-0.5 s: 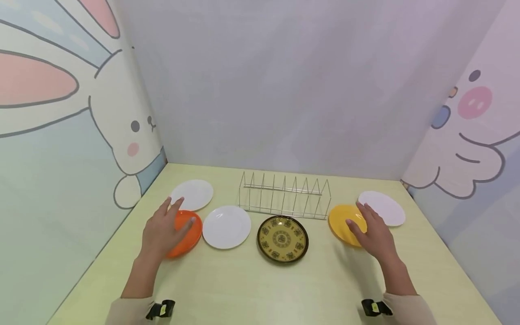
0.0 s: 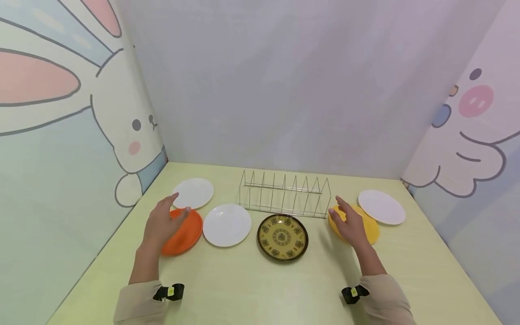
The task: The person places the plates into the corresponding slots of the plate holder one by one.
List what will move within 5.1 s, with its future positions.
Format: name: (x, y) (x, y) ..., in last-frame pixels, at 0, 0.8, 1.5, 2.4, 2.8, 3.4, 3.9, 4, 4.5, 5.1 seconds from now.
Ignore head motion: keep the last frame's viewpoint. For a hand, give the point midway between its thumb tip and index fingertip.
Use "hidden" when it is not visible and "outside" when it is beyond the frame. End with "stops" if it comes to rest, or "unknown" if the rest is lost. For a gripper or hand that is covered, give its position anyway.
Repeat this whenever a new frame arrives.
white plate: (193, 193) (193, 193) (193, 193) (192, 194) (193, 193) (185, 178) (185, 179) (187, 179) (196, 180) (208, 176)
left hand: (180, 203) (163, 193) (167, 191) (171, 198) (171, 199) (162, 182) (162, 182) (165, 185) (176, 187) (191, 182)
right hand: (337, 205) (333, 187) stops

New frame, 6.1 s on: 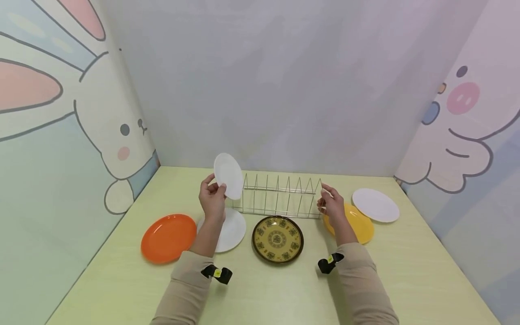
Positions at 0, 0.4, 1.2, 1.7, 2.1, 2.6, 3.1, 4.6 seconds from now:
white plate: (228, 176) (234, 180) (238, 187) stops
left hand: (218, 180) (225, 184) (234, 191) (233, 191) (229, 194) (217, 202) (199, 206) (150, 222)

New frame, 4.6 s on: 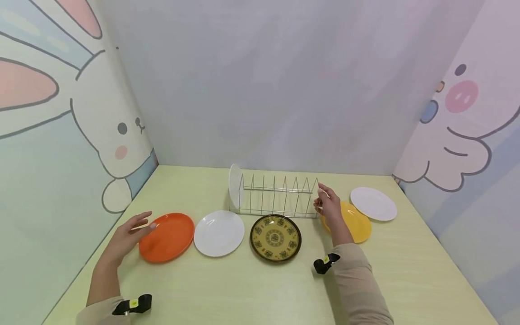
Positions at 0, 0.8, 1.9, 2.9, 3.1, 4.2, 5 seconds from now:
orange plate: (167, 237) (166, 237) (162, 222) (171, 205) (178, 203) (203, 184) (223, 172)
left hand: (147, 221) (139, 236) (135, 224) (145, 210) (153, 210) (183, 192) (208, 179)

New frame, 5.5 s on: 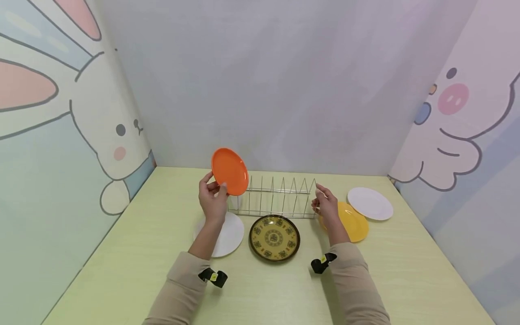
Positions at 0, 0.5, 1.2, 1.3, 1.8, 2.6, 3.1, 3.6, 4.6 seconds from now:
orange plate: (230, 172) (236, 174) (243, 181) (244, 182) stops
left hand: (217, 179) (224, 182) (234, 187) (235, 189) (239, 191) (239, 196) (230, 205) (223, 212) (202, 222)

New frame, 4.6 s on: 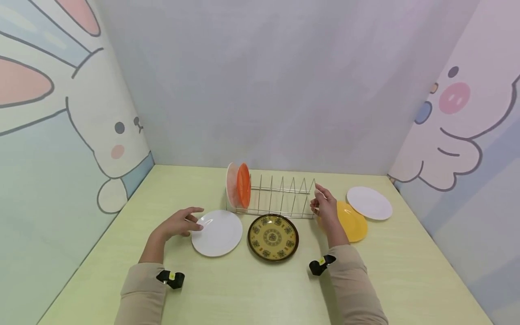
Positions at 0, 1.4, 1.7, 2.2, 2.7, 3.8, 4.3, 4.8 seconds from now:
white plate: (217, 233) (216, 218) (217, 219) (228, 212) (232, 199) (239, 174) (245, 179) (249, 184)
left hand: (200, 221) (192, 211) (194, 211) (203, 214) (210, 204) (226, 185) (236, 189) (242, 191)

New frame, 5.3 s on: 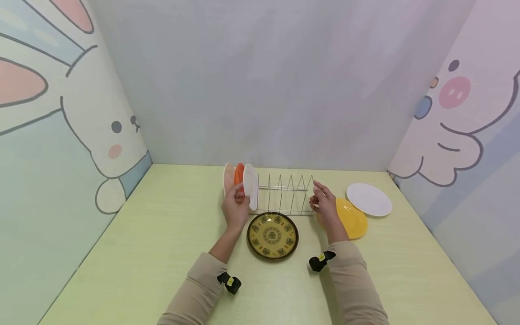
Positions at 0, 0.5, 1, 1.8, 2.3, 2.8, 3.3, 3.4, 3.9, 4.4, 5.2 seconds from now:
dark-rimmed patterned plate: (272, 236) (272, 236) (272, 236) (272, 236) (272, 236) (273, 235) (272, 236) (271, 237) (272, 226) (271, 228) (257, 192)
left hand: (244, 192) (246, 194) (248, 202) (250, 218) (254, 226) (254, 231) (252, 230) (251, 229) (251, 219) (251, 221) (238, 194)

